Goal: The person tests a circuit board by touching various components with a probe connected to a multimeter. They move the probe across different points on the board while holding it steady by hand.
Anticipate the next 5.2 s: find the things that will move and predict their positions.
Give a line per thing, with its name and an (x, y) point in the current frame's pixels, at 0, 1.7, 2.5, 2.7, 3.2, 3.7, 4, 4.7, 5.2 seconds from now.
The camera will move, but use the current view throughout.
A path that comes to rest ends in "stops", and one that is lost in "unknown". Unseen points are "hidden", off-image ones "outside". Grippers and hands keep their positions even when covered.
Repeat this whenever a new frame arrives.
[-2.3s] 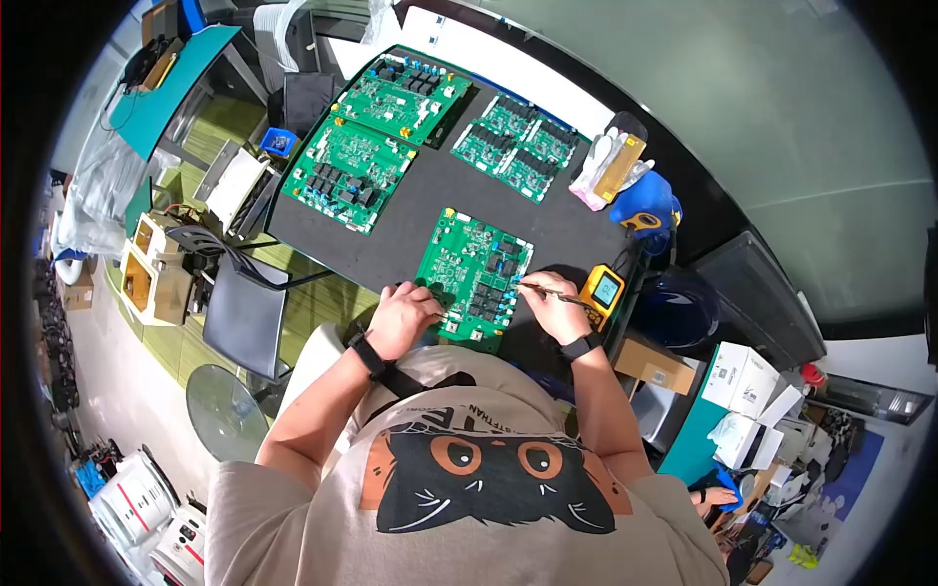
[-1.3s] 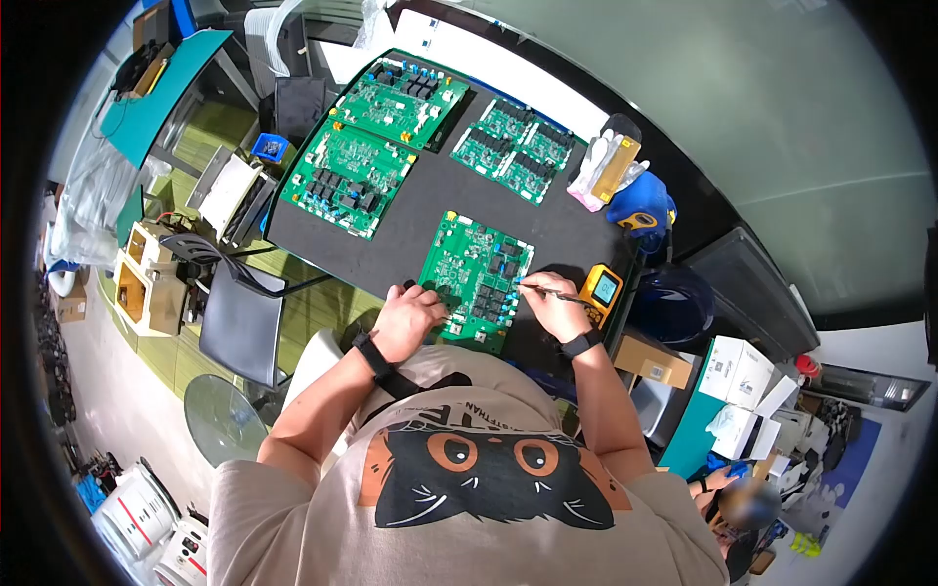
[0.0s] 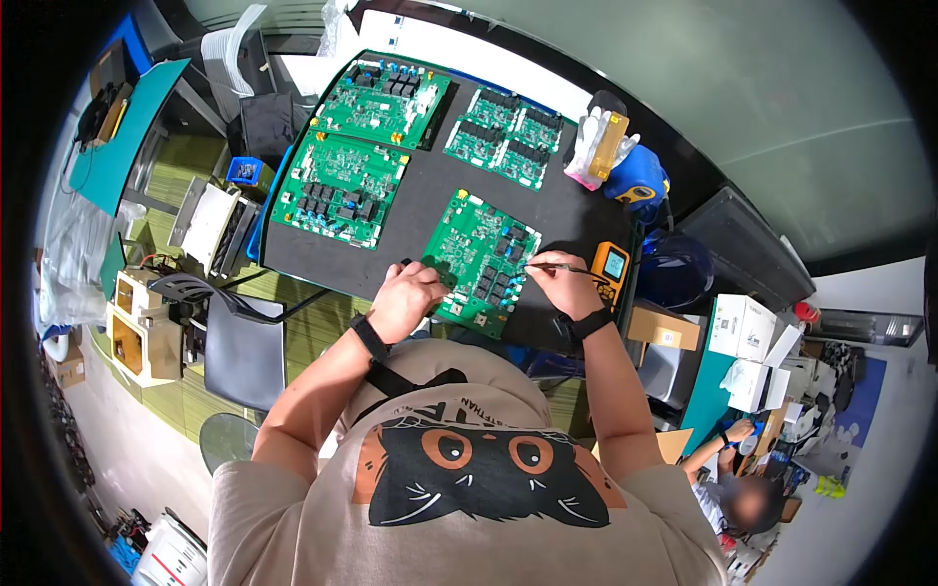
black pen-shaped test probe: (560, 268) (559, 271) (557, 265) (555, 262) (555, 255) (555, 259) (554, 259) (553, 258) (549, 251)

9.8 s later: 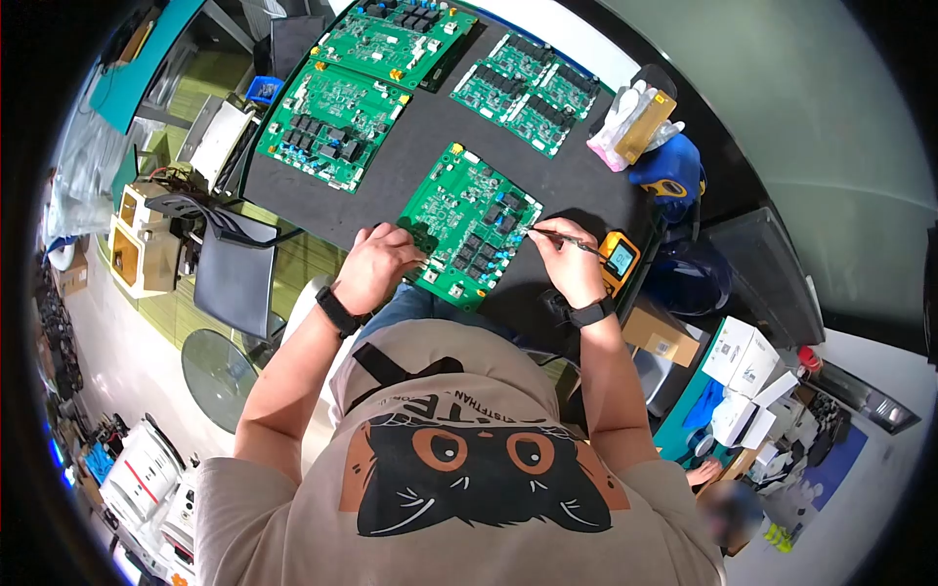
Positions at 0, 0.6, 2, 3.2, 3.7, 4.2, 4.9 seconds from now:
black pen-shaped test probe: (566, 239) (563, 238) (556, 231) (558, 226) (553, 218) (556, 222) (559, 226)

